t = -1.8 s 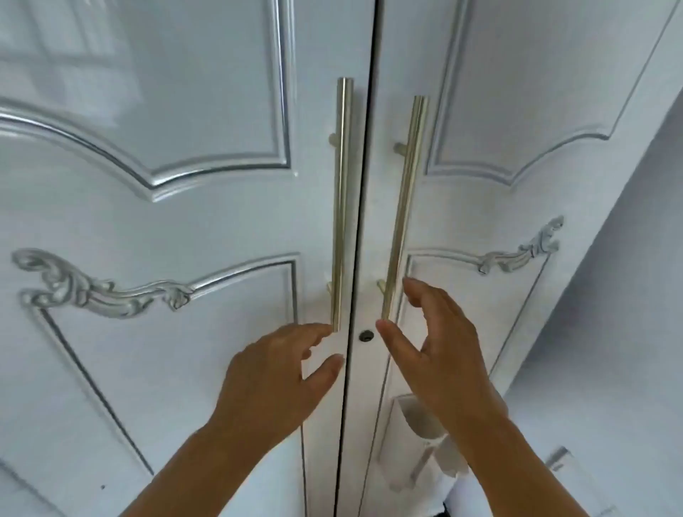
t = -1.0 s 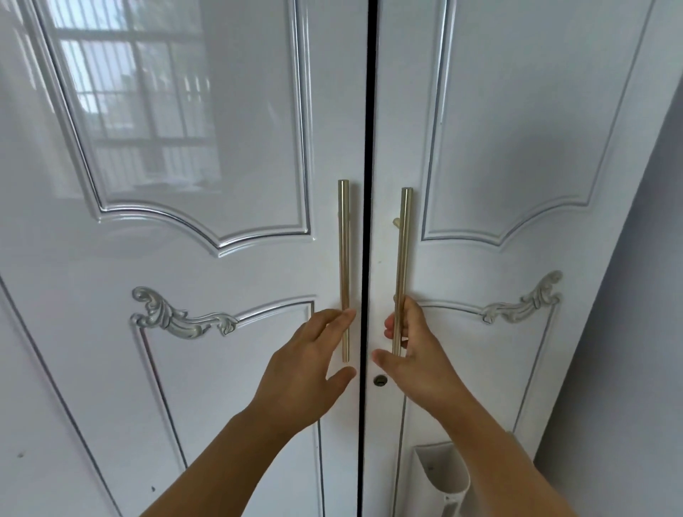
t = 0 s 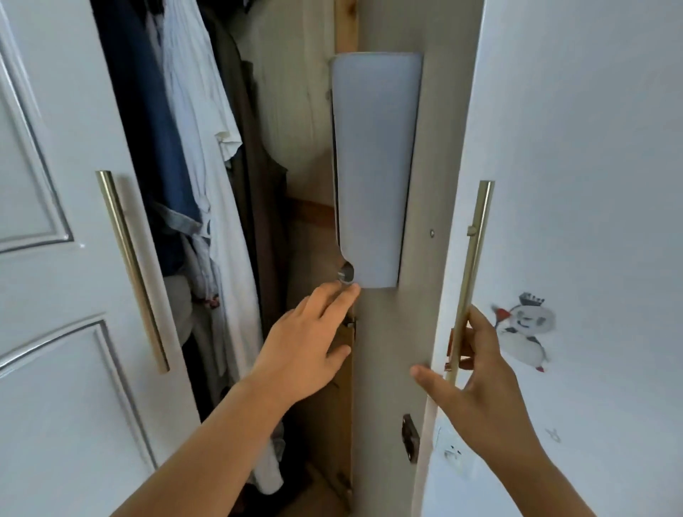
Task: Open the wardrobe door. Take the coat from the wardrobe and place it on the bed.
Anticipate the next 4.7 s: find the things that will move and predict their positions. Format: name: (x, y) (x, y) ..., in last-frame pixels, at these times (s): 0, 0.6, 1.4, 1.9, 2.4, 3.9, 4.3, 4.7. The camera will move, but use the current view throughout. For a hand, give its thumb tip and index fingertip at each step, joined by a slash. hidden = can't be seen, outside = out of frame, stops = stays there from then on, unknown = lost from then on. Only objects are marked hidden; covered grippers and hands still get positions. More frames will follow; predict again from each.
white wardrobe door with keyhole: (403, 267) (450, 258) (442, 260) stops
white wardrobe door without keyhole: (69, 288) (69, 288) (69, 288) outside outside hidden hidden hidden
left hand: (357, 337)/(359, 268) (449, 329)/(444, 258) (291, 338)/(279, 295) (194, 327)/(180, 284) (190, 372)/(98, 287) unknown
right hand: (406, 364)/(447, 306) (514, 332)/(530, 318) (372, 345)/(378, 320) (250, 351)/(257, 323) (241, 389)/(246, 354) unknown

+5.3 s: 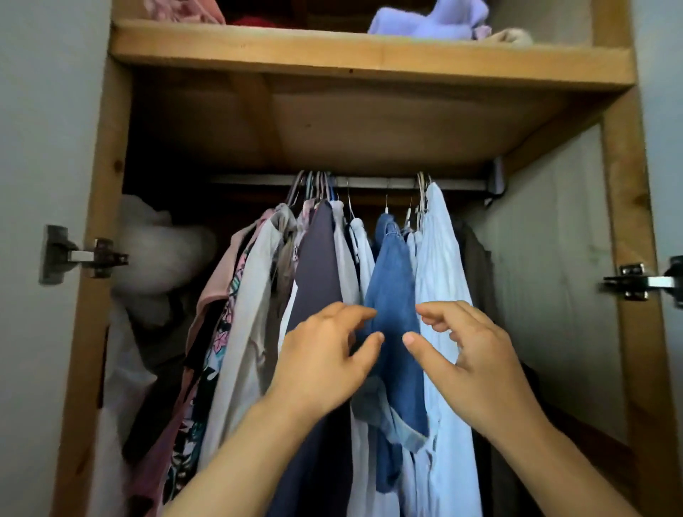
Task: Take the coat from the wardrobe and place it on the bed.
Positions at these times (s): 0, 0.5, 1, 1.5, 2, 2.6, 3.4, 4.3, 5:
dark brown coat on pink hanger: (482, 298) (482, 298) (482, 298) (482, 298) (462, 253) (446, 259) (538, 401) hidden hidden
left hand: (384, 331)/(380, 311) (449, 227)/(449, 209) (459, 237)/(459, 192) (460, 249)/(452, 201) (459, 255)/(451, 225) (445, 249)/(440, 211) (512, 274)/(506, 260) unknown
right hand: (403, 337)/(407, 311) (461, 240)/(469, 226) (459, 227)/(468, 211) (449, 241)/(459, 226) (475, 226)/(482, 236) (485, 206)/(491, 214) (605, 356)/(638, 376) unknown

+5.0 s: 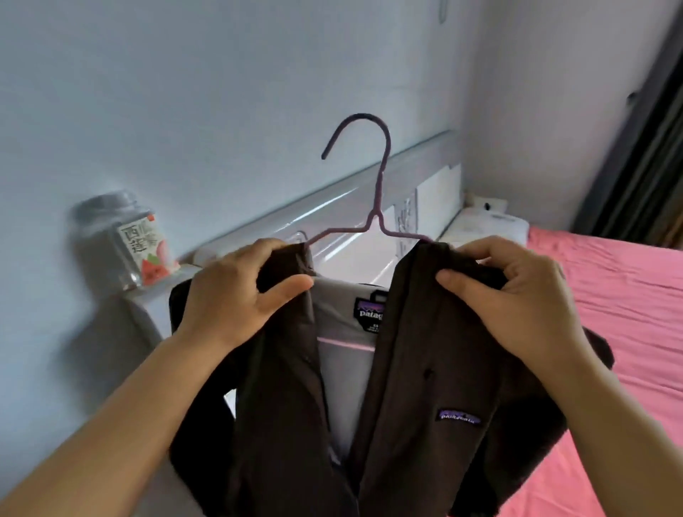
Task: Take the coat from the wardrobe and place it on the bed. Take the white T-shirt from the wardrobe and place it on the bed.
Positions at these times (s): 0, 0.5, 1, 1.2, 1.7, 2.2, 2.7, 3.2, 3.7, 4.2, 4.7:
dark brown coat on pink hanger: (374, 405) (660, 373) outside (659, 399) (614, 419) (597, 450) (597, 450) (597, 450) hidden hidden hidden
left hand: (312, 273)/(294, 244) (626, 206)/(569, 203) (650, 294)/(640, 286) (622, 318)/(622, 306) (589, 343)/(585, 338) (591, 380)/(579, 361) (617, 372)/(605, 362) (490, 416)/(467, 396) outside unknown
right hand: (433, 276)/(445, 259) outside outside outside (660, 379)/(669, 373) (656, 404)/(663, 396) (649, 382)/(647, 374) (519, 392)/(505, 377) outside unknown

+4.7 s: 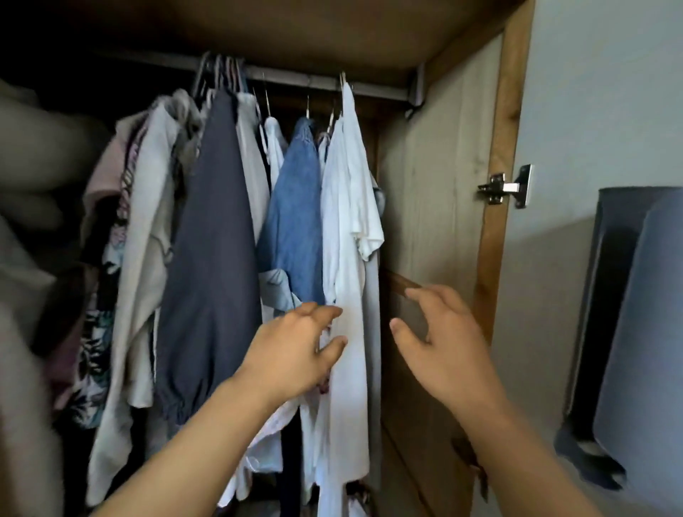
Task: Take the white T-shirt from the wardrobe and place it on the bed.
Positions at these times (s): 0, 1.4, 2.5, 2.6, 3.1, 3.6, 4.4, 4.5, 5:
white printed T-shirt on green hanger: (352, 267) (366, 185) (376, 171) (377, 171) (371, 168) (371, 195) (426, 350) (425, 391) outside
left hand: (347, 326)/(348, 290) (342, 121)/(339, 90) (322, 130)/(332, 97) (324, 131)/(332, 98) (326, 130)/(333, 101) (335, 119)/(340, 96) (396, 173)/(398, 179) (405, 202)/(408, 203) outside
right hand: (391, 313)/(402, 278) (333, 85)/(346, 76) (339, 96)/(333, 97) (345, 92)/(338, 94) (339, 79)/(327, 81) (348, 101)/(337, 94) (457, 252)/(478, 190) (472, 284)/(506, 224) unknown

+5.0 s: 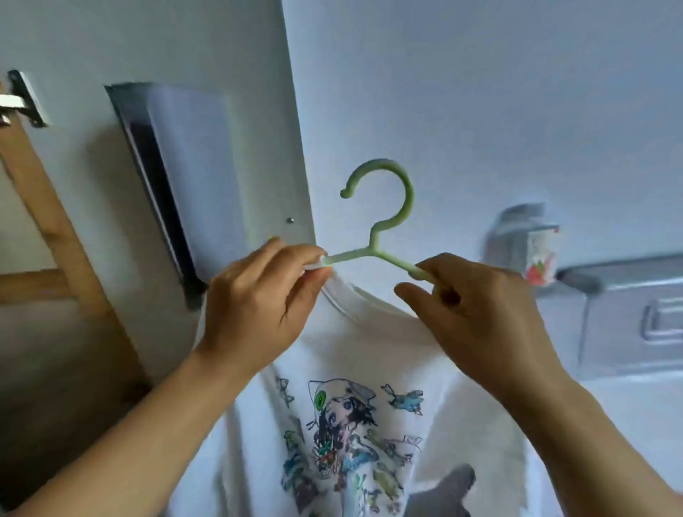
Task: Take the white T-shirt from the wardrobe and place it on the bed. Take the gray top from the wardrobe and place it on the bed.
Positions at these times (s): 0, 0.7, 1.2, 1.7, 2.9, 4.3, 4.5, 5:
white printed T-shirt on green hanger: (357, 421) outside hidden hidden hidden hidden hidden hidden
left hand: (323, 259)/(315, 253) outside unknown

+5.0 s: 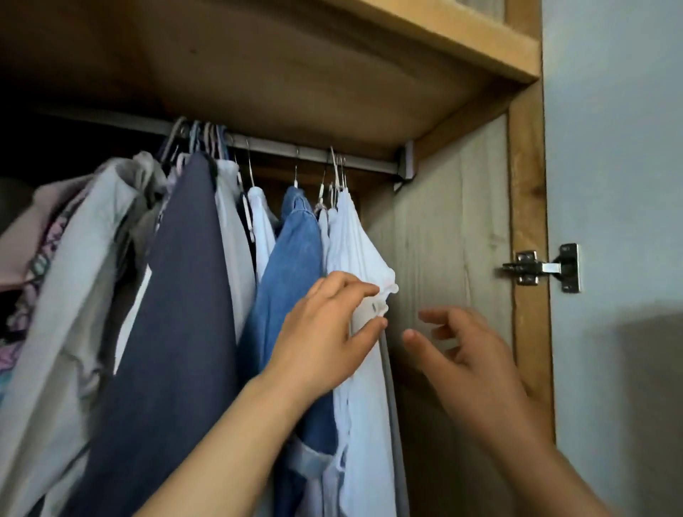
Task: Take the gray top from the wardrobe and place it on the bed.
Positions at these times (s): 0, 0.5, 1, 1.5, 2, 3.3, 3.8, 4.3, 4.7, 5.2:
gray hooded top on white hanger: (395, 437) (395, 437) (395, 437) (378, 281) (392, 270) hidden hidden hidden hidden hidden
left hand: (387, 315)/(381, 283) (354, 211)/(350, 206) (323, 225)/(328, 220) (319, 233)/(322, 232) (320, 230)/(327, 217) unknown
right hand: (402, 329)/(410, 306) (359, 186)/(363, 194) (324, 222)/(336, 216) (349, 226)/(358, 207) (356, 215)/(360, 195) unknown

